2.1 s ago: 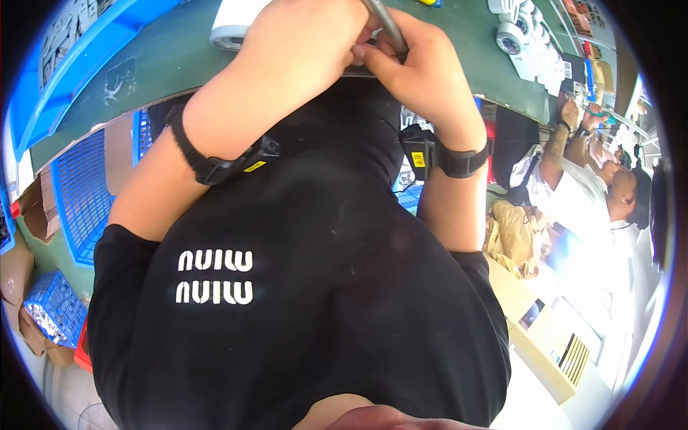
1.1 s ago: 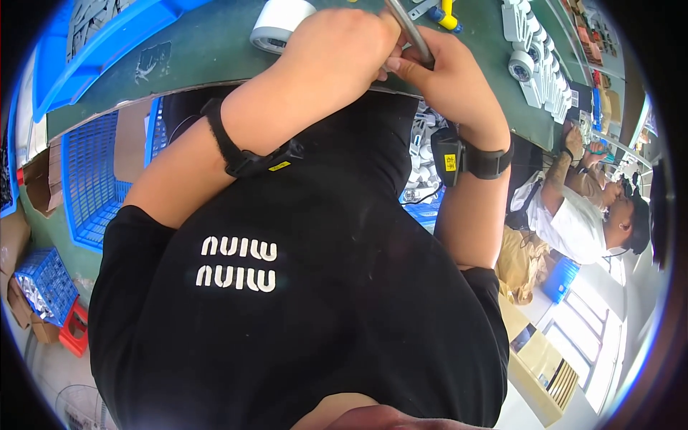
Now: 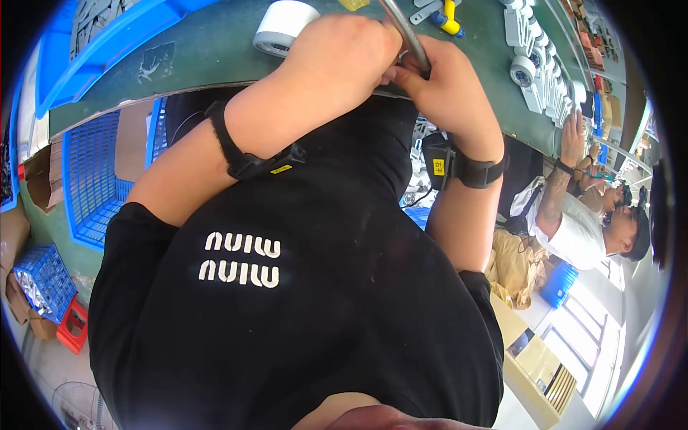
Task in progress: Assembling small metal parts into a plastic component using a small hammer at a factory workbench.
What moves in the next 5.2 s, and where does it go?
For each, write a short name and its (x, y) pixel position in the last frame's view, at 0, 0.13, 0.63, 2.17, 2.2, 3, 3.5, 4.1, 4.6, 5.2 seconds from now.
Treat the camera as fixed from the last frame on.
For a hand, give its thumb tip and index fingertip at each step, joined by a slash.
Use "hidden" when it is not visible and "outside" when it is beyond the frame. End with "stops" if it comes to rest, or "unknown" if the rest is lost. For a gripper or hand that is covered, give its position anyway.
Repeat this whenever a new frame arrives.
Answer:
small mallet with yellow and black head: (406, 32) (409, 35) (462, 61) (537, 112) (539, 111) (471, 68) (468, 81) (454, 54) (444, 52) (435, 52)
white plastic handheld fan body: (288, 30) (288, 31) (297, 29) (340, 44) (340, 44) (323, 43) (323, 43) (337, 51) (327, 50) (338, 50)
gray cover strip with holes: hidden hidden hidden hidden hidden hidden outside (377, 44) (362, 49) (365, 47)
left hand: (380, 70)/(376, 55) (381, 72)/(377, 52) (409, 73)/(426, 43) (300, 45)/(311, 25) (312, 46)/(322, 21) outside outside (348, 46)/(374, 13) (344, 56)/(356, 10) (347, 56)/(340, 36)
right hand: (395, 72)/(395, 67) (399, 71)/(401, 67) (422, 73)/(422, 73) (522, 107)/(532, 98) (518, 103)/(524, 94) (445, 71)/(439, 63) (438, 76)/(432, 52) (411, 53)/(405, 47) (399, 57)/(392, 56) (394, 56)/(388, 55)

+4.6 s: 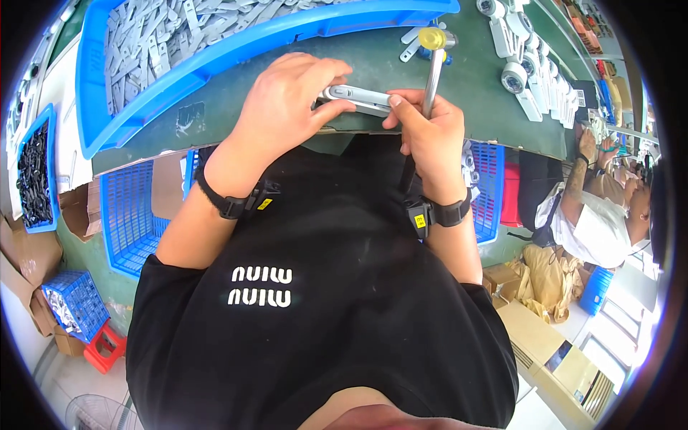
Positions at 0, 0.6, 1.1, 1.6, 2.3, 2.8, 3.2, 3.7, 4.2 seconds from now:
small mallet with yellow and black head: (432, 84) (425, 85) (415, 84) (431, 99) (425, 78) (416, 77) (414, 76) (410, 75) (457, 91)
white plastic handheld fan body: (333, 99) (343, 97) (355, 98) (341, 95) (336, 94) (349, 94) (349, 93) (301, 79) (331, 85)
gray cover strip with holes: (360, 96) (362, 93) (368, 93) (364, 91) (360, 88) (363, 88) (362, 87) (373, 86) (381, 92)
left hand: (346, 104)/(347, 64) (348, 104)/(339, 89) (350, 104)/(341, 94) (340, 99)/(342, 80) (343, 98)/(334, 84) (345, 94)/(333, 88) (344, 96)/(336, 87) (357, 100)/(369, 86) (358, 95)/(366, 88)
right hand: (393, 97)/(389, 96) (389, 97)/(385, 96) (386, 95)/(384, 96) (393, 102)/(395, 95) (389, 91)/(387, 89) (385, 88)/(383, 89) (383, 87)/(382, 88) (382, 88)/(382, 89) (438, 119)/(431, 107)

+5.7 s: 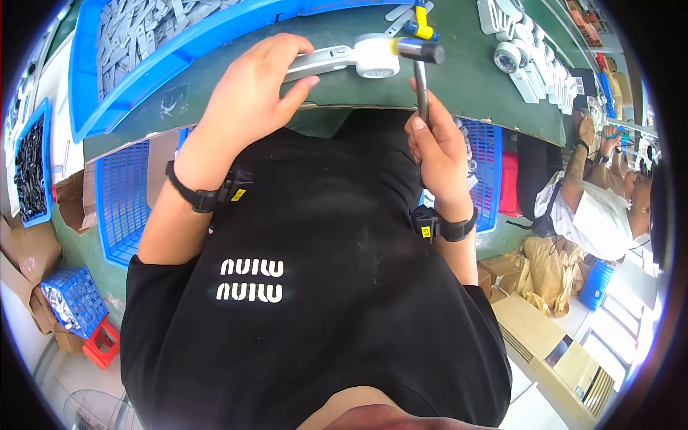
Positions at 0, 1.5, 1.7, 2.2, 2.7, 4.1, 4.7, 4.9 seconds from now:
small mallet with yellow and black head: (421, 91) (329, 86) (428, 88) (457, 78) (423, 60) (428, 50) (432, 51) (438, 57)
white plastic handheld fan body: (346, 58) (347, 60) (349, 58) (347, 58) (345, 59) (284, 69) (321, 67) (321, 67)
left hand: (303, 75)/(312, 56) (307, 76)/(293, 26) (315, 75)/(306, 42) (314, 74)/(309, 60) (314, 73)/(310, 61) (358, 72)/(375, 23) outside outside
right hand: (417, 120)/(410, 90) (351, 118)/(343, 101) (382, 110)/(373, 90) (407, 108)/(407, 108) (403, 104)/(408, 104) (406, 66)/(405, 68) (410, 73)/(409, 74) (413, 76)/(411, 77)

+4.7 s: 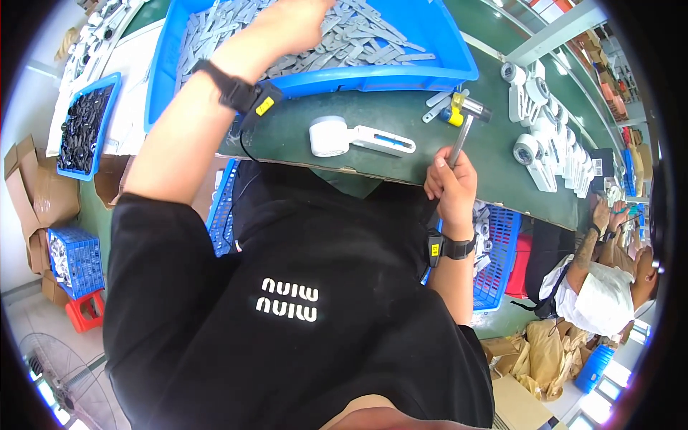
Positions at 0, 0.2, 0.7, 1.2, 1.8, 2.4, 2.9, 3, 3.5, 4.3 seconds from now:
small mallet with yellow and black head: (460, 140) (464, 146) (454, 142) (449, 128) (455, 133) (454, 139) (454, 129) (457, 132) (473, 144) (460, 149)
white plastic handheld fan body: (359, 138) (359, 138) (359, 138) (359, 138) (359, 138) (359, 138) (359, 138) (359, 138) (390, 154) (371, 143)
plain gray cover strip: hidden hidden (339, 29) (401, 143) (397, 104) (396, 110) (416, 133) (415, 140) (427, 134) (411, 138)
left hand: (317, 27)/(332, 8) (312, 45)/(338, 23) (334, 55)/(353, 33) (392, 146)/(385, 146) (369, 123)/(375, 108) (369, 99)/(369, 96) (392, 126)/(395, 122) (395, 137)/(395, 132) (385, 156)/(389, 148) (376, 151)/(383, 127)
right hand: (438, 157)/(437, 157) (440, 160)/(438, 160) (429, 157)/(426, 152) (417, 138)/(411, 127) (429, 144)/(429, 136) (427, 149)/(426, 142) (434, 133)/(426, 133) (434, 137)/(426, 139) (451, 143)/(445, 142) (434, 152)/(431, 144)

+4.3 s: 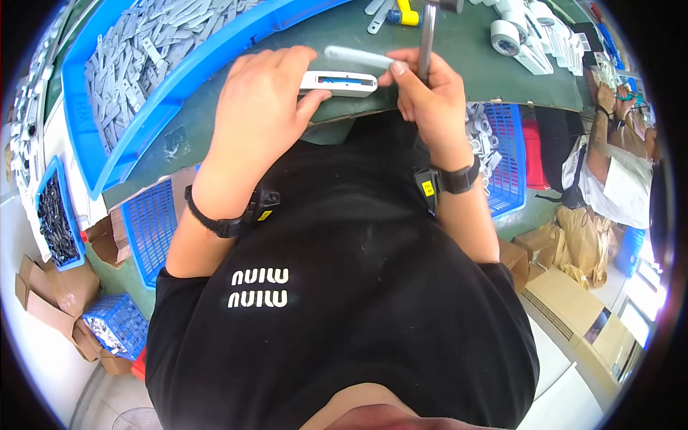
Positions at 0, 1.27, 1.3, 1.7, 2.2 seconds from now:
small mallet with yellow and black head: (426, 48) (379, 50) (379, 50) (378, 52) (434, 71)
white plastic handheld fan body: (317, 83) (322, 86) (323, 86) (297, 82) (316, 83)
plain gray cover strip: (359, 57) (340, 77) (341, 77) (351, 78) (359, 79)
left hand: (322, 91)/(316, 60) (328, 93)/(316, 79) (328, 93)/(317, 79) (337, 89)/(337, 76) (336, 86)/(331, 84)
right hand: (395, 64)/(387, 55) (365, 76)/(364, 75) (365, 76)/(364, 74) (364, 76)/(364, 76) (423, 100)/(408, 97)

